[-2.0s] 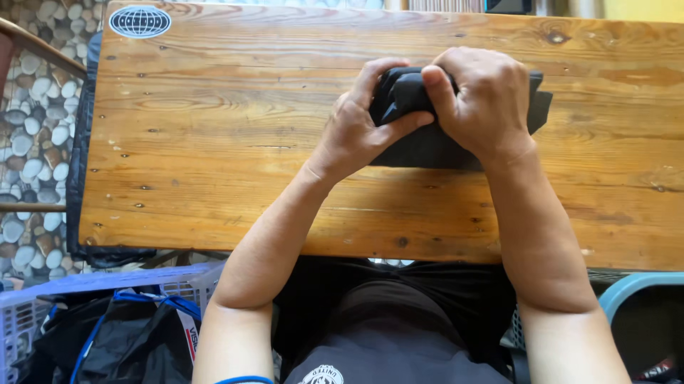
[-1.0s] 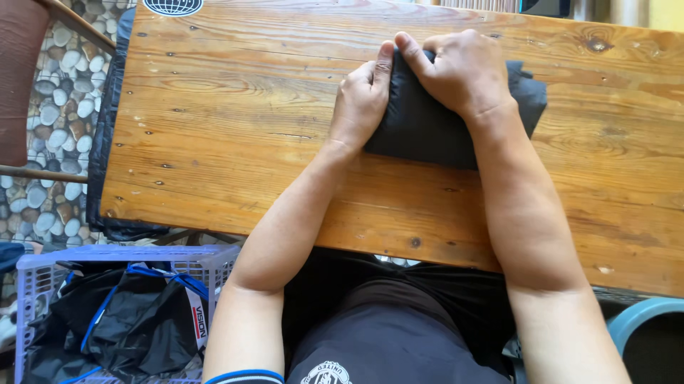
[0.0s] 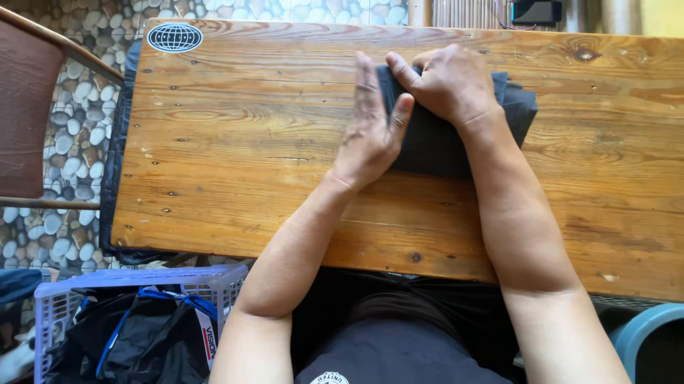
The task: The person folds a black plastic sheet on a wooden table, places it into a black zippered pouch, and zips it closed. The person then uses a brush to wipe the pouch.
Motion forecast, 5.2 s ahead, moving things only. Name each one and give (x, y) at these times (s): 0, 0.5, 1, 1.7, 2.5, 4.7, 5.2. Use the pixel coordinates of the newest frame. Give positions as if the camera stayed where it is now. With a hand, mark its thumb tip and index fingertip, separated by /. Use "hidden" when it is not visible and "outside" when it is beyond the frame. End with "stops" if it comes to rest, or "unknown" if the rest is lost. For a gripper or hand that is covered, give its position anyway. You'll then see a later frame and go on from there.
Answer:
folded black plastic sheet: (444, 130) (437, 132) (436, 110) (433, 138) (428, 134) hidden hidden
black pouch with blue zipper: (155, 333) (155, 333) (155, 333) (155, 333) (155, 333) (148, 353) (80, 365)
left hand: (406, 103)/(366, 59) (407, 89)/(399, 89) (375, 67)/(382, 70) (412, 88)/(412, 95) (391, 80)/(400, 90) (147, 307)/(151, 314) outside
right hand: (389, 61)/(424, 90) (401, 59)/(439, 84) (483, 92)/(546, 29) (429, 93)/(436, 49) (403, 70)/(428, 84) unknown

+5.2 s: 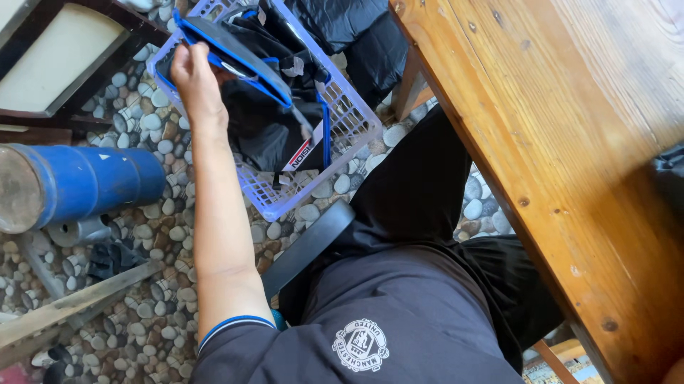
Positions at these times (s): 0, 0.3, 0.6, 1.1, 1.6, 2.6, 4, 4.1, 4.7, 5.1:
black pouch with blue zipper: (240, 69) (348, 76) (636, 83) outside outside outside outside outside outside outside
left hand: (204, 46)/(205, 62) (343, 16)/(322, 36) outside outside outside outside outside outside outside outside

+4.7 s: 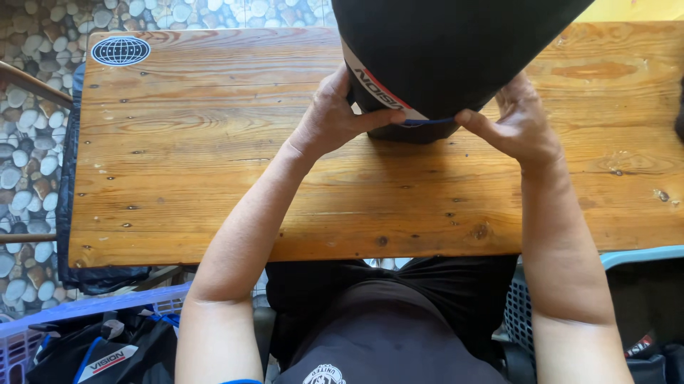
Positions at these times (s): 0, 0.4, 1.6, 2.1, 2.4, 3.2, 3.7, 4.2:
black pouch with blue zipper: (444, 53) (439, 73) (432, 85) (429, 86) (428, 86) (447, 80) (440, 86) (426, 83)
left hand: (401, 117)/(381, 75) (398, 138)/(384, 102) (394, 126)/(383, 103) (396, 124)/(385, 101) (398, 122)/(387, 99) (446, 108)/(430, 53) (491, 98)/(476, 56) (392, 115)/(372, 58)
right hand: (460, 114)/(481, 49) (444, 143)/(448, 101) (479, 92)/(471, 94) (434, 114)/(445, 83) (429, 109)/(443, 91) (431, 107)/(445, 81) (428, 107)/(436, 84) (425, 103)/(438, 76)

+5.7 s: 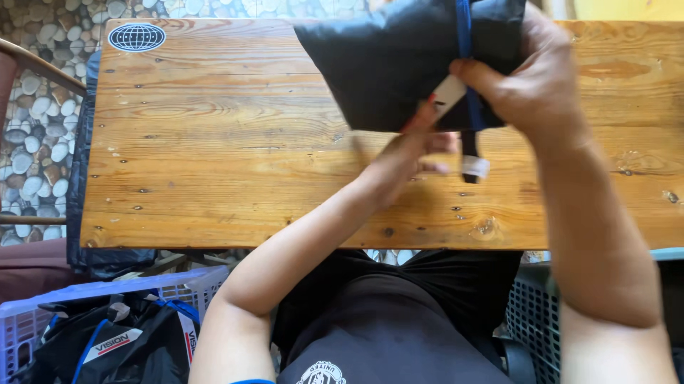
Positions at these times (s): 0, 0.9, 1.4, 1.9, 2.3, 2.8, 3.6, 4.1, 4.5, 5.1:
folded black plastic sheet: (500, 43) (480, 101) (479, 108) (468, 116) (460, 112) (475, 105) (468, 113) (467, 114) (464, 111) (474, 112)
black pouch with blue zipper: (401, 66) (458, 151) (456, 158) (457, 158) (457, 157) (457, 154) (455, 154) (452, 152) (452, 149) (452, 144)
left hand: (436, 130)/(449, 125) (455, 96)/(452, 90) (450, 97)/(429, 102) (459, 104)/(440, 100) (468, 142)/(440, 104) (466, 136)/(438, 108) (463, 139)/(426, 119) (462, 138)/(421, 125) (458, 132)/(423, 121) (458, 127)/(423, 122)
right hand: (455, 63)/(472, 30) (480, 131)/(478, 88) (482, 116)/(482, 92) (478, 121)/(476, 107) (476, 118)/(470, 109) (476, 146)/(503, 104) (472, 157)/(483, 127) (475, 158)/(483, 132) (475, 151)/(486, 134) (473, 144)/(486, 103)

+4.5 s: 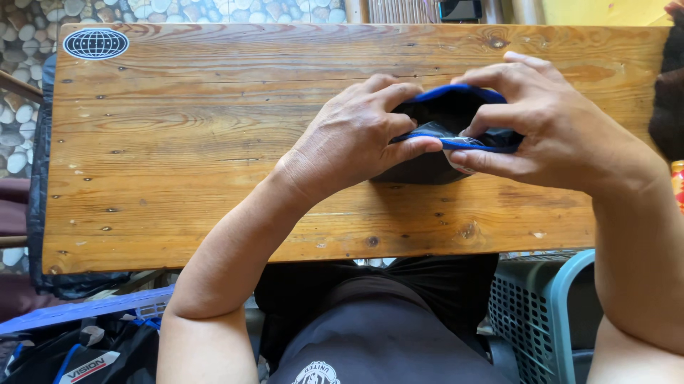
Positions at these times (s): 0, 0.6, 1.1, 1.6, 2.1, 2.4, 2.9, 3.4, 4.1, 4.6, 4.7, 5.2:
folded black plastic sheet: (444, 124) (453, 125) (430, 128) (431, 132) (436, 132) (443, 132) hidden hidden (488, 93) (456, 114) (451, 117) (438, 130)
black pouch with blue zipper: (433, 162) (432, 157) (430, 163) (432, 165) (430, 163) (431, 162) (435, 164) (437, 163) (458, 136) (452, 152) (451, 152) (441, 166)
left hand: (438, 146)/(403, 134) (438, 142)/(403, 135) (439, 146)/(407, 133) (421, 157)/(418, 130) (421, 151)/(416, 136) (425, 148)/(419, 139) (429, 150)/(431, 112) (438, 141)/(442, 91) (424, 170)/(409, 134) (434, 168)/(429, 109) (442, 160)/(437, 101) (444, 162)/(445, 115)
right hand: (455, 164)/(466, 146) (453, 156)/(465, 116) (446, 158)/(447, 138) (448, 159)/(450, 144) (440, 152)/(452, 132) (444, 150)/(439, 115) (446, 147)/(447, 125) (453, 142)/(461, 127) (504, 113)/(512, 100) (483, 129)/(487, 114) (480, 131)/(483, 116) (469, 142)/(475, 126)

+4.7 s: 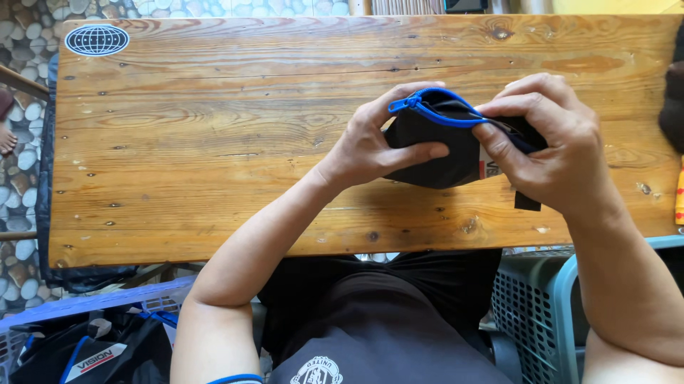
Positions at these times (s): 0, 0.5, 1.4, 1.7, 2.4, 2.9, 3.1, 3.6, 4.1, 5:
folded black plastic sheet: (451, 108) (437, 121) (445, 131) (448, 134) (463, 134) (456, 133) (465, 132) (465, 142) (455, 150) hidden
black pouch with blue zipper: (451, 144) (441, 158) (435, 169) (432, 169) (432, 169) (433, 169) (435, 169) (440, 173) (439, 176) (434, 173)
left hand: (441, 152)/(437, 92) (443, 154)/(444, 106) (442, 151)/(427, 131) (435, 148)/(423, 137) (433, 148)/(420, 143) (429, 147)/(419, 141) (428, 147)/(418, 141) (430, 157)/(421, 150) (430, 160)/(419, 155) (429, 159)/(421, 140)
right hand: (480, 122)/(484, 107) (469, 133)/(475, 118) (449, 142)/(455, 123) (448, 145)/(452, 117) (451, 171)/(459, 151) (456, 171)/(470, 134) (467, 170)/(490, 136) (454, 176)/(478, 158) (458, 178)/(476, 163) (456, 156)/(458, 148)

